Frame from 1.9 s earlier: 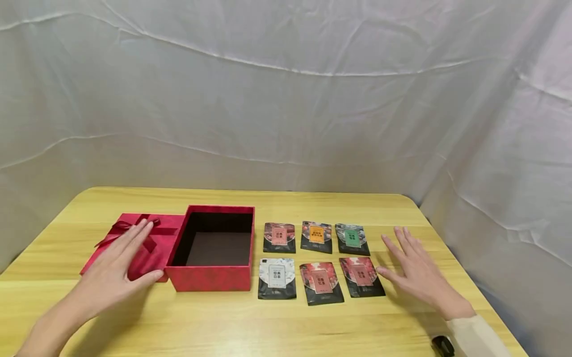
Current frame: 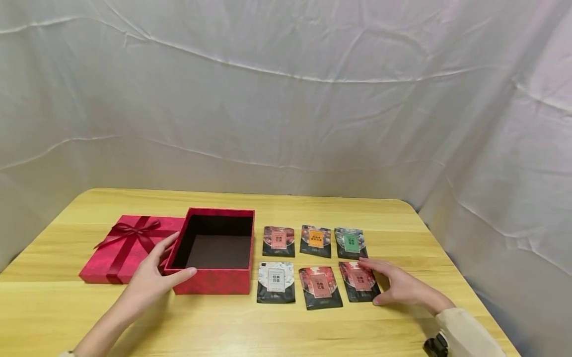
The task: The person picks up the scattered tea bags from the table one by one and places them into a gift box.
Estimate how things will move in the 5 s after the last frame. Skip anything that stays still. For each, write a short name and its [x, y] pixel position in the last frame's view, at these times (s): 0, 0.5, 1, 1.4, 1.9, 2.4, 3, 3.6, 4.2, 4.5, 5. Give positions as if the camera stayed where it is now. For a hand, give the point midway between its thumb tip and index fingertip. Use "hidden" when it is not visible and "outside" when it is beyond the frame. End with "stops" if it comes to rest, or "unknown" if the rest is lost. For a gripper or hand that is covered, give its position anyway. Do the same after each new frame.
red and black tea bag: [360, 282] [360, 282] [362, 283] [359, 280] [350, 272] [339, 269] [328, 267] [313, 253] [295, 244] [286, 244] [266, 242]
right hand: [367, 282] [367, 282] [366, 284] [363, 281] [354, 272] [344, 270] [333, 267] [318, 254] [301, 245] [292, 244] [271, 241]

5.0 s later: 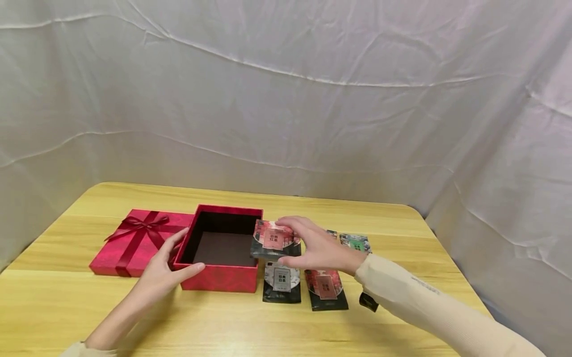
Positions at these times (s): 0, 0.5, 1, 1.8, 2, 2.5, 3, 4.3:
red and black tea bag: [273, 241] [252, 231] [233, 229] [222, 231] [221, 231] [220, 236] [225, 252] [225, 252]
right hand: [278, 240] [257, 230] [238, 226] [226, 227] [226, 227] [223, 233] [225, 227] [307, 233]

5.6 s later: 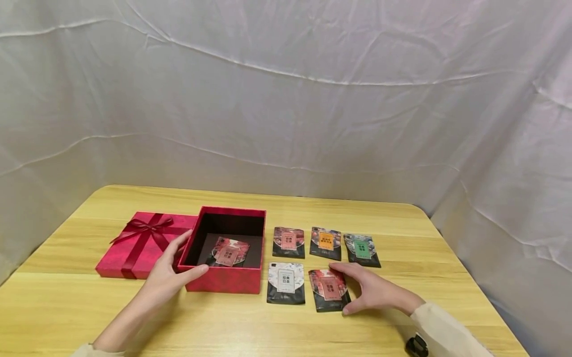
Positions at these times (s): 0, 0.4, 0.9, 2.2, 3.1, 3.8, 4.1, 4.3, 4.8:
red and black tea bag: [331, 291] [331, 291] [330, 290] [328, 272] [320, 253] [309, 244] [305, 239] [302, 235] [282, 227]
right hand: [337, 287] [336, 290] [336, 288] [333, 273] [325, 253] [315, 244] [312, 239] [308, 235] [288, 227]

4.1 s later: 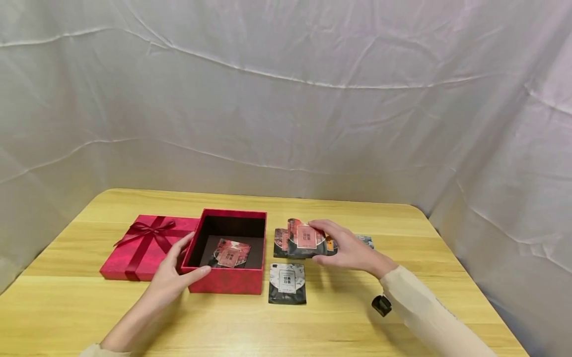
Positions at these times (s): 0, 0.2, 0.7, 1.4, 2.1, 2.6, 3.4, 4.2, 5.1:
red and black tea bag: [306, 239] [303, 235] [283, 228] [264, 223] [245, 238] [232, 239] [225, 244] [232, 256] [232, 256]
right hand: [313, 240] [309, 236] [289, 228] [271, 222] [250, 235] [237, 236] [230, 241] [243, 234] [296, 257]

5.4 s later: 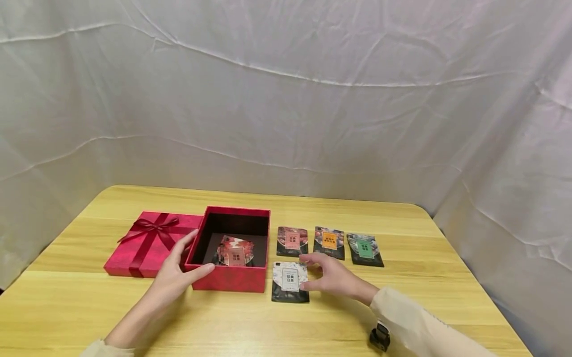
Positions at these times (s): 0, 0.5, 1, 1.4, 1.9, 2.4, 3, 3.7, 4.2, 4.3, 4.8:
white and black tea bag: [290, 283] [290, 283] [290, 282] [291, 283] [291, 284] [294, 278] [296, 271] [297, 261] [297, 241] [297, 239] [292, 234]
right hand: [301, 270] [300, 278] [297, 282] [296, 284] [296, 284] [298, 278] [301, 271] [302, 260] [303, 242] [301, 240] [297, 232]

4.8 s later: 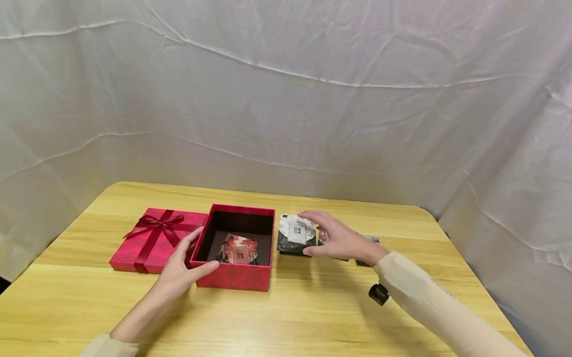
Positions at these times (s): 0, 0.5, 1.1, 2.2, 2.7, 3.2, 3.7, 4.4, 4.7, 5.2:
white and black tea bag: [297, 234] [284, 236] [274, 227] [249, 230] [240, 230] [235, 230] [233, 235] [232, 247] stops
right hand: [302, 232] [289, 234] [279, 225] [254, 226] [243, 227] [239, 226] [235, 231] [247, 221] [268, 212] [309, 213]

